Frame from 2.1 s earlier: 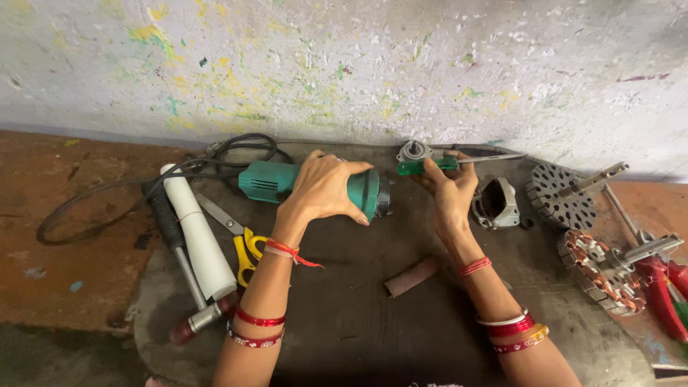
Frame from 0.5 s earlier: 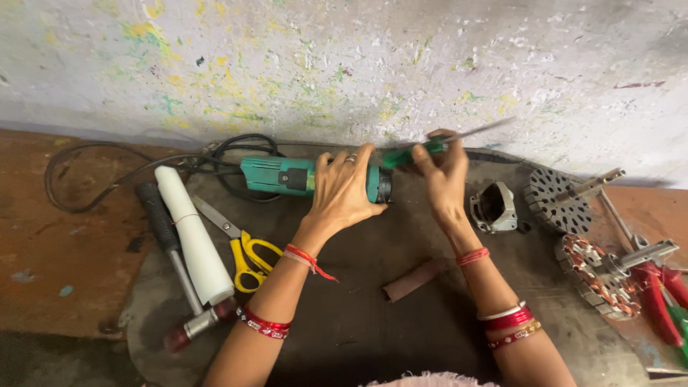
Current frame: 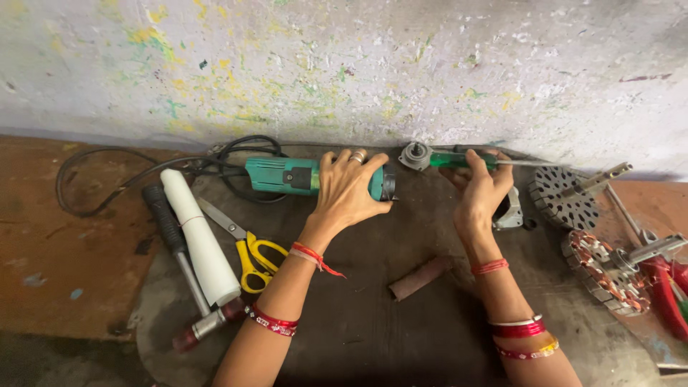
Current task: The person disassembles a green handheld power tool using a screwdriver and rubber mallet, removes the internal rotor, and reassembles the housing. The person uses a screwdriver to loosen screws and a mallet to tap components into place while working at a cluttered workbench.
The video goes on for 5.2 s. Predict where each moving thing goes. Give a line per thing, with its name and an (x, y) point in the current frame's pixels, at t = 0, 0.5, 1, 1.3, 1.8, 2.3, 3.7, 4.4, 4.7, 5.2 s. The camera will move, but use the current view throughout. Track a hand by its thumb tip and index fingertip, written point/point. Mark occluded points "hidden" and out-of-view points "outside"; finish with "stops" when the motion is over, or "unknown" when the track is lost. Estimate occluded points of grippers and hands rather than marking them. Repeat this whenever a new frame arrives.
green-handled screwdriver: (490, 161) (455, 168) (472, 165) (464, 169) (468, 170) (468, 168) (463, 172) (459, 170) (446, 172) (462, 171)
black plastic baffle ring: (388, 184) (389, 181) (387, 181) (384, 181) (386, 179) (389, 176) (390, 167) (389, 180) stops
left hand: (388, 204)/(385, 159) (390, 205)/(383, 157) (387, 204)/(381, 156) (384, 203)/(379, 155) (368, 210)/(360, 146) (367, 192)/(361, 155) (374, 190)/(364, 147) (362, 204)/(360, 156) (369, 210)/(383, 158) (393, 201)/(382, 156)
right hand: (470, 152)/(480, 149) (435, 159)/(447, 152) (448, 160)/(453, 158) (442, 159)/(444, 159) (449, 162)/(456, 160) (448, 163)/(452, 160) (442, 164)/(445, 166) (442, 163)/(442, 165) (431, 163)/(431, 165) (446, 160)/(448, 162)

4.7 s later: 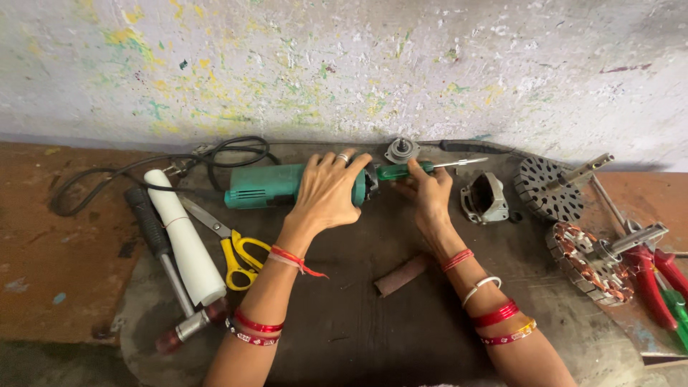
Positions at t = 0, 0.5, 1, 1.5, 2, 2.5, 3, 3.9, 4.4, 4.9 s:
green-handled screwdriver: (430, 168) (445, 166) (466, 162) (444, 160) (434, 163) (451, 155) (456, 162) (445, 165) (440, 163) (459, 164)
left hand: (353, 208)/(365, 155) (377, 198)/(364, 154) (372, 197)/(360, 153) (369, 197)/(361, 154) (375, 202)/(361, 144) (369, 205)/(358, 144) stops
right hand: (414, 160)/(415, 161) (429, 155)/(431, 158) (443, 151)/(445, 153) (427, 150)/(422, 152) (419, 157)/(420, 155) (438, 133)/(435, 140) (436, 147)/(435, 153) (428, 151)/(431, 151) (422, 152)/(422, 154) (441, 152)/(444, 154)

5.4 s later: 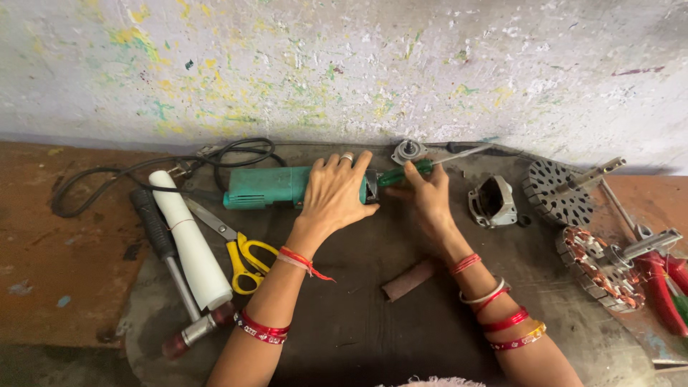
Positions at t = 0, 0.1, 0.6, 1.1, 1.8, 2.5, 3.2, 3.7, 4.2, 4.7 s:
green angle grinder body with cord: (297, 187) (297, 186) (297, 186) (301, 187) (317, 186) (317, 186) (313, 180) stops
green-handled screwdriver: (431, 166) (431, 165) (425, 185) (404, 210) stops
silver metal gear housing: (492, 202) (492, 202) (492, 202) (492, 202) (492, 202) (494, 200) (430, 175) (423, 180) (421, 189) (439, 165)
black plastic baffle ring: (372, 187) (372, 187) (371, 185) (375, 186) (393, 185) (391, 186) (387, 171) (389, 172) (385, 167) (385, 163)
left hand: (374, 207)/(365, 155) (376, 206)/(366, 151) (365, 217)/(355, 146) (364, 212)/(355, 162) (376, 216)/(374, 158) (363, 212)/(363, 161) (364, 199)/(359, 147) (366, 200)/(364, 147) (363, 196)/(361, 143) (369, 191)/(360, 137)
right hand: (412, 164)/(415, 160) (408, 169)/(415, 157) (417, 191)/(422, 173) (406, 170)/(405, 160) (388, 206)/(389, 157) (493, 221)/(494, 170) (427, 197)/(434, 146) (403, 204)/(414, 154) (416, 198)/(421, 152) (464, 147)/(447, 148)

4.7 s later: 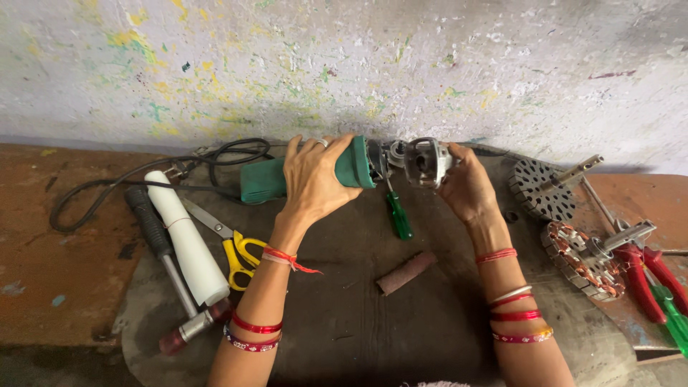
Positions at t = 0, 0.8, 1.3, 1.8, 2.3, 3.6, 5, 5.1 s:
silver metal gear housing: (428, 162) (416, 163) (411, 167) (414, 168) (406, 178) (439, 173) hidden hidden
black plastic baffle ring: (375, 160) (379, 165) (375, 166) (379, 168) (377, 180) (389, 187) (407, 162) (400, 165)
left hand: (360, 188)/(351, 135) (357, 193)/(354, 139) (355, 193)/(352, 142) (355, 195)/(355, 144) (348, 200)/(352, 154) (343, 197)/(351, 150) stops
right hand: (451, 145)/(435, 146) (407, 183)/(430, 146) (403, 196)/(421, 145) (406, 199)/(415, 149) (400, 198)/(406, 152) (436, 166)/(454, 146) (400, 181)/(419, 129) (393, 184)/(412, 130)

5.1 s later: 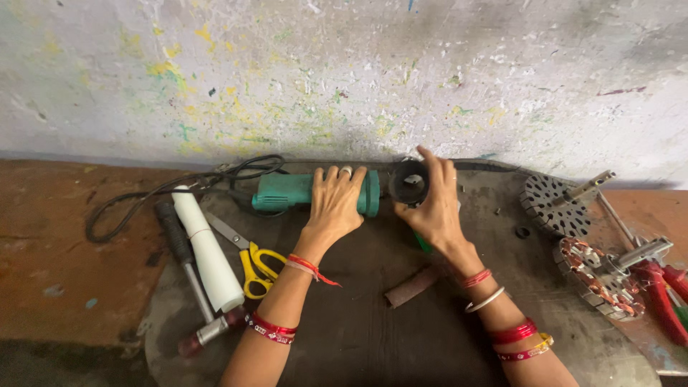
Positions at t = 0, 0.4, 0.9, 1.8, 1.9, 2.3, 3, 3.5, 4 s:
green angle grinder body with cord: (317, 192) (316, 188) (300, 184) (325, 186) stops
silver metal gear housing: hidden (433, 196) (433, 196) (407, 177) stops
black plastic baffle ring: (410, 182) (441, 160) (380, 217) stops
left hand: (355, 210)/(361, 171) (361, 207)/(361, 163) (344, 188)/(341, 153) (372, 203)/(366, 157) stops
right hand: (403, 200)/(421, 149) (442, 168)/(452, 142) (401, 198)/(422, 165) (405, 198)/(416, 154) (404, 201)/(414, 154) (403, 206)/(414, 155) stops

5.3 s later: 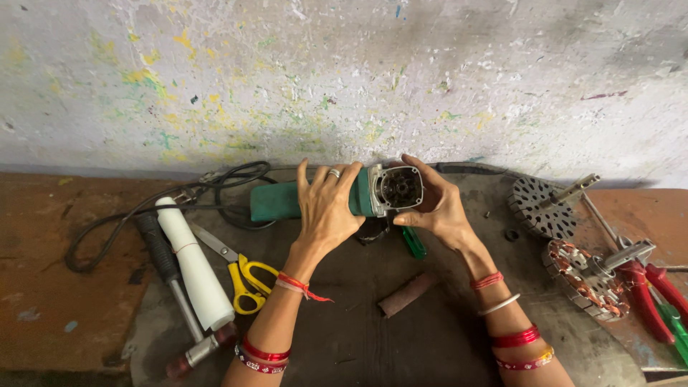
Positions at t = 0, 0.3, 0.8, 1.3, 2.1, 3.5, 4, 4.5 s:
silver metal gear housing: (398, 188) (398, 188) (398, 192) (444, 168) (422, 193) (429, 193) stops
grinder rotor with white fan: hidden hidden hidden (374, 186) (337, 178) (362, 195) (376, 198) (383, 190)
left hand: (363, 216)/(358, 164) (363, 216)/(359, 164) (362, 215)/(360, 165) (362, 210)/(356, 160) (353, 173)/(308, 158) (369, 193)/(342, 172) (351, 199)/(357, 174) (355, 207)/(353, 173)
right hand: (395, 223)/(405, 159) (396, 218)/(405, 162) (397, 219)/(403, 166) (440, 181)/(456, 143) (403, 195)/(416, 166) (360, 212)/(377, 183) (375, 206)/(384, 191) (399, 191)/(403, 178)

